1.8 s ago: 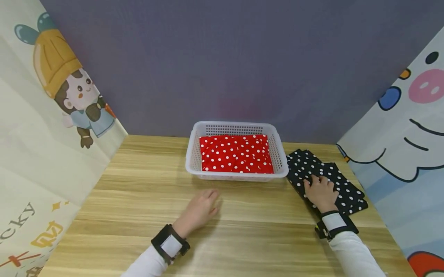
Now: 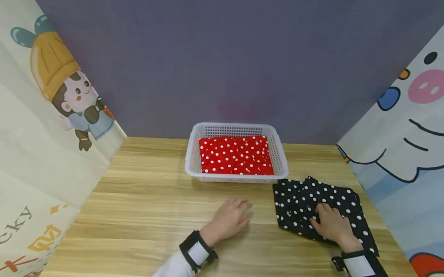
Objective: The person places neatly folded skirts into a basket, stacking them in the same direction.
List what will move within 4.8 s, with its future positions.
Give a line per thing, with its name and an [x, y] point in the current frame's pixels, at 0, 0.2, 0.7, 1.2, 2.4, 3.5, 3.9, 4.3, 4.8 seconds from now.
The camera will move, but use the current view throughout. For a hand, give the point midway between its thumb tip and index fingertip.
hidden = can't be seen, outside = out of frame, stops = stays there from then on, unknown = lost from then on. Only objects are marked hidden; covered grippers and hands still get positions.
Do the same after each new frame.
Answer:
folded black polka-dot skirt: [320, 212] [318, 216] [307, 221] [286, 222] [250, 221] [234, 218] stops
left hand: [252, 214] [256, 216] [262, 222] [265, 233] [226, 232] [211, 224] [207, 214] [201, 208] [202, 212]
right hand: [319, 219] [317, 224] [304, 232] [282, 233] [286, 218] [267, 213] [270, 208] stops

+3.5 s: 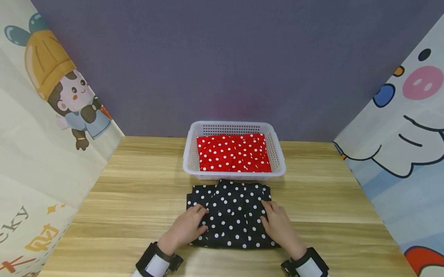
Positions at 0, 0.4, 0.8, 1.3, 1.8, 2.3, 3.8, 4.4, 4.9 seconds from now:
folded black polka-dot skirt: [232, 215] [232, 216] [233, 216] [234, 215] [234, 216] [236, 219] [238, 180] [238, 160] [238, 147]
left hand: [209, 222] [205, 212] [199, 206] [200, 210] [202, 215] [203, 215] [205, 178] [206, 157] [206, 143]
right hand: [264, 210] [268, 205] [272, 203] [271, 206] [269, 208] [273, 209] [278, 175] [278, 155] [276, 141]

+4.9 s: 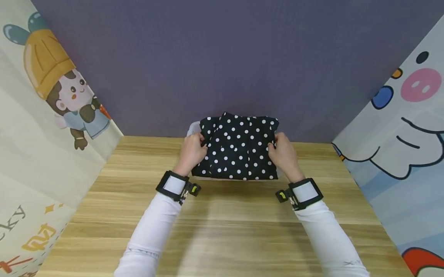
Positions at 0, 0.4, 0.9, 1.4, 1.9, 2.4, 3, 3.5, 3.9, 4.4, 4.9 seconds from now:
left hand: [205, 143] [203, 141] [206, 141] [207, 141] [207, 142] [206, 143] [208, 145] [217, 142] [220, 148] [223, 158] [222, 165]
right hand: [275, 141] [273, 135] [270, 136] [267, 138] [266, 141] [263, 147] [261, 144] [255, 143] [253, 148] [252, 157] [255, 165]

